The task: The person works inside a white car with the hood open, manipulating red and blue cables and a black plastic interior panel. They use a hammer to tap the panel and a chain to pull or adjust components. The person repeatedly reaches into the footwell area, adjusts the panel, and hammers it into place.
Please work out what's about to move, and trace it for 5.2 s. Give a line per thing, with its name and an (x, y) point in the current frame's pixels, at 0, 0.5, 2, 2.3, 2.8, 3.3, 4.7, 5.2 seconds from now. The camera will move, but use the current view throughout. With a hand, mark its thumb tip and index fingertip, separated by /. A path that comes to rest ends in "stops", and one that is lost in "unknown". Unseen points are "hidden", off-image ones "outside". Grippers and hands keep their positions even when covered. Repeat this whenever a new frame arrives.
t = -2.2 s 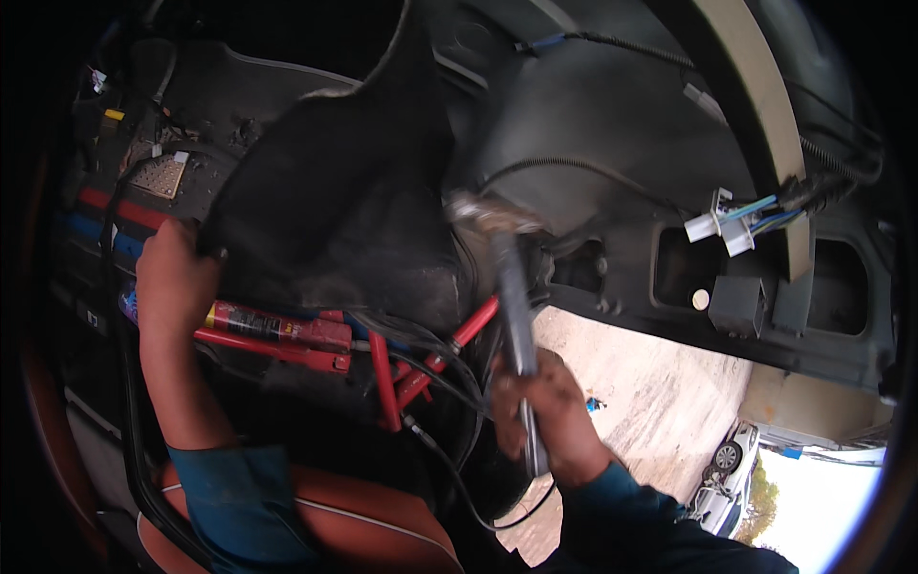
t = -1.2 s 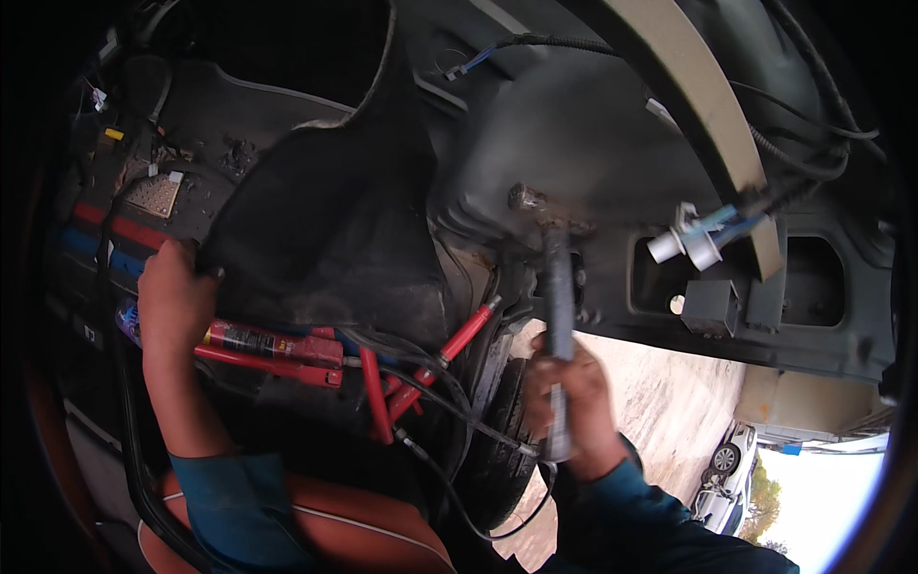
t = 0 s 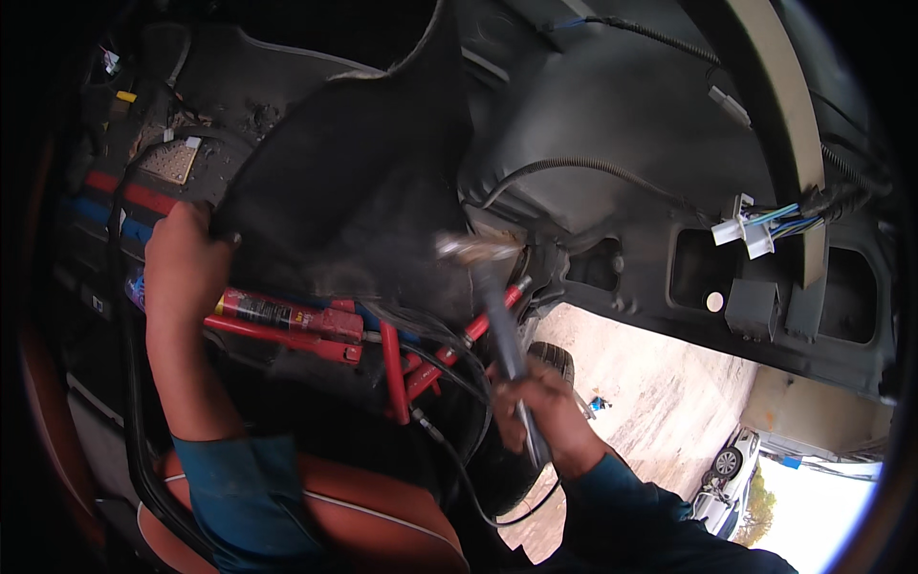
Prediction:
metal hammer: (502, 327) (527, 339) (434, 441) (413, 420) (413, 420) (413, 420) (381, 391) (467, 381)
black floor mat: (356, 175) (352, 175) (364, 172) (363, 172) (345, 181) (345, 166) (325, 199) (341, 201)
red hydraulic ram with silver tip: (472, 333) (472, 333) (472, 333) (473, 328) (473, 328) (402, 323) (360, 310) (360, 310)
left hand: (224, 239)/(206, 224) (225, 241)/(209, 229) (231, 237)/(213, 218) (234, 239)/(213, 222) (235, 242)/(215, 225) (235, 228)/(216, 205) (199, 235)/(203, 213) (209, 235)/(207, 219)
right hand: (502, 390)/(489, 376) (531, 377)/(519, 372) (458, 488)/(468, 466) (464, 346)/(470, 341) (464, 322)/(472, 328) (395, 343)/(416, 329) (437, 428)/(419, 399) (468, 455)/(483, 427)

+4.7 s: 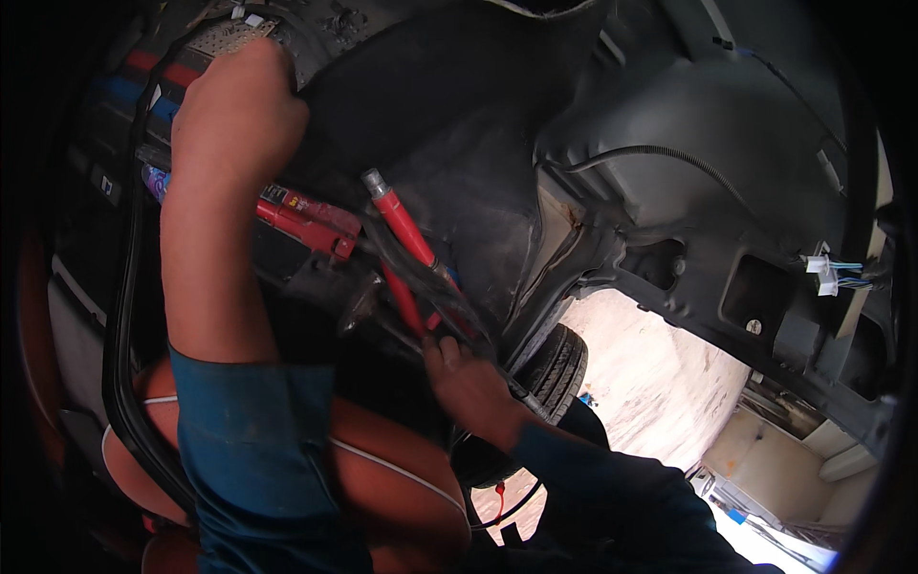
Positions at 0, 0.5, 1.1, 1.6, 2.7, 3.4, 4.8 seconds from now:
metal hammer: (402, 334) (513, 342) (555, 307) (429, 331) (582, 315) (573, 292) (536, 313)
black floor mat: (430, 108) (437, 127) (431, 122) (437, 117) (465, 122) stops
left hand: (262, 108)/(271, 87) (272, 113)/(273, 97) (258, 115)/(268, 103) (263, 115)/(264, 106) (126, 259)/(108, 259) (152, 249)/(157, 282) (153, 241)/(152, 269)
right hand: (452, 385)/(439, 351) (497, 420)/(516, 394) (541, 355)/(553, 364) (530, 378)/(541, 354) (587, 326)/(592, 343) (594, 325)/(614, 347) (593, 358)/(617, 348)

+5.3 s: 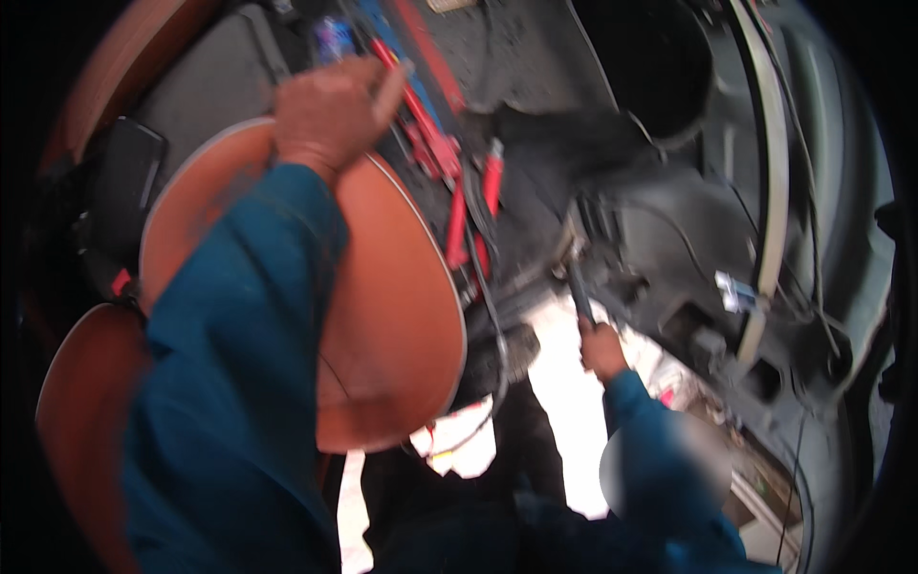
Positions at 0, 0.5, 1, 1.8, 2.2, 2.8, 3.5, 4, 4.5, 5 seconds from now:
metal hammer: (578, 287) (619, 155) (653, 276) (565, 282) (507, 226) (535, 287) (551, 285) (551, 298) (497, 274) (524, 269)
left hand: (404, 71)/(371, 78) (400, 70)/(370, 80) (409, 72)/(372, 90) (378, 68)/(342, 87) (374, 68)/(333, 89) (377, 71)/(338, 93) (383, 73)/(344, 92) (391, 81)/(356, 103) (389, 77)/(353, 98) (379, 72)/(336, 94)
right hand: (581, 306)/(582, 324) (609, 238)/(628, 234) (594, 329)/(597, 330) (545, 300)/(544, 313) (515, 283)/(531, 291) (519, 315)/(521, 323) (535, 308)/(528, 325) (535, 316)/(540, 327) (511, 320)/(530, 313) (526, 318)/(537, 323)

